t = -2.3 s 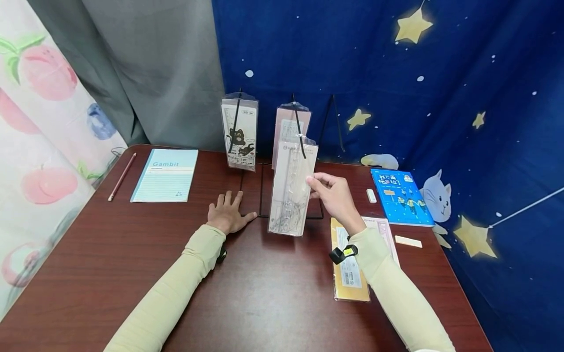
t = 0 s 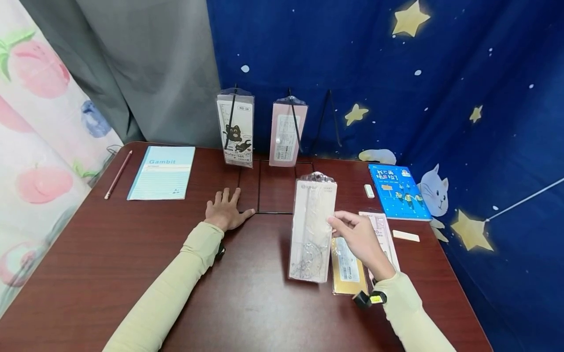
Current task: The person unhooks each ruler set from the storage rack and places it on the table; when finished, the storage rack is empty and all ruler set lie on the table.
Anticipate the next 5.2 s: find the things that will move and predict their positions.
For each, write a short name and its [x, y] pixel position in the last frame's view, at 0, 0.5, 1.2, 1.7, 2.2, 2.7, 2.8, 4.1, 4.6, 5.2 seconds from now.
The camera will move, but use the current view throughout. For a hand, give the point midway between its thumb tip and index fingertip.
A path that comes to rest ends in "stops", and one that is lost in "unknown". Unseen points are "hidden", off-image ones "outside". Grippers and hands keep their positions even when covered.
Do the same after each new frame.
clear white ruler set: [312, 231] [319, 247] [313, 259] stops
pink ruler set: [286, 134] [286, 134] [286, 134] [286, 134] [286, 134] [286, 134] [286, 134] [285, 138] [284, 145] [286, 152]
right hand: [323, 219] [328, 235] [318, 243] [319, 247] [322, 217] [311, 179] [309, 175] [292, 133] [291, 138] [294, 145]

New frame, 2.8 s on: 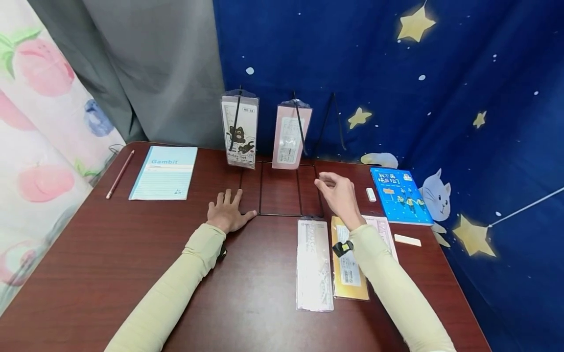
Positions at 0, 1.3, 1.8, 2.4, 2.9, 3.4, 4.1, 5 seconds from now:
pink ruler set: [291, 137] [289, 140] [288, 148] [290, 155] [290, 160] [292, 165] [293, 174] [295, 188]
right hand: [312, 178] [295, 135] [295, 141] [298, 147] [299, 152] [300, 158] [301, 163] [304, 176]

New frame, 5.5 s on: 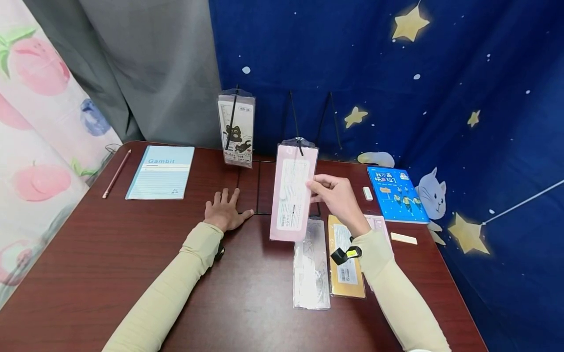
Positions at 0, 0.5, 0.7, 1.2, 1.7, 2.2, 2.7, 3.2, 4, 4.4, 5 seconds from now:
pink ruler set: [293, 193] [293, 201] [293, 204] [293, 211] [293, 219] [280, 240] [273, 251] [271, 258] [270, 263] stops
right hand: [302, 181] [302, 189] [302, 192] [304, 199] [303, 208] [289, 230] [281, 239] [278, 244] [285, 241] [307, 197] [304, 197]

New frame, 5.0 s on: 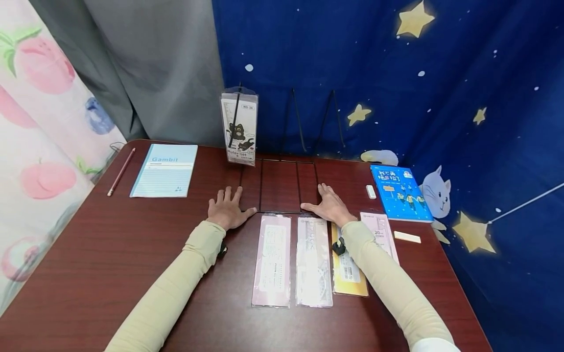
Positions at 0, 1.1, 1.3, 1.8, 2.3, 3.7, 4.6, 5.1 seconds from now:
black cat ruler set: [240, 129] [240, 130] [240, 130] [241, 137] [242, 143] [238, 163] [235, 178] [235, 190]

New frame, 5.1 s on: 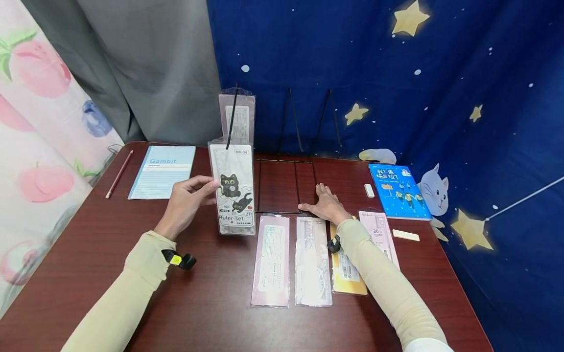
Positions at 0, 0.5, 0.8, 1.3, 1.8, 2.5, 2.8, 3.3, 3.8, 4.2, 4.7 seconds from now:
black cat ruler set: [234, 190] [231, 199] [230, 205] [230, 233] [227, 253] [228, 259] stops
left hand: [213, 183] [210, 194] [208, 198] [209, 222] [212, 239] [213, 246] [214, 248] [211, 236] [208, 180] [213, 148] [217, 128]

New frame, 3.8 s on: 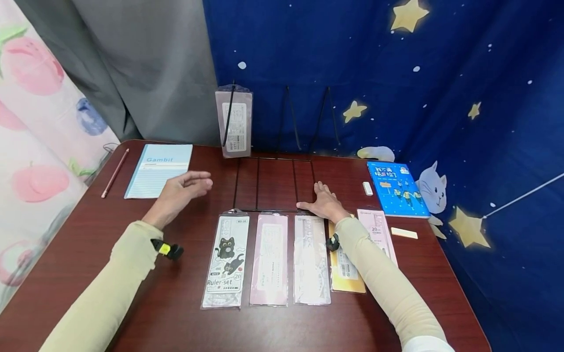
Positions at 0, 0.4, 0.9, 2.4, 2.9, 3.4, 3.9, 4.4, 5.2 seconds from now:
mauve ruler set: [234, 124] [234, 124] [235, 124] [239, 140] [238, 149] [237, 156] [235, 164] [233, 173] [229, 194]
left hand: [205, 179] [210, 147] [214, 126] [222, 142] [221, 149] [221, 156] [219, 165] [216, 175] [210, 196]

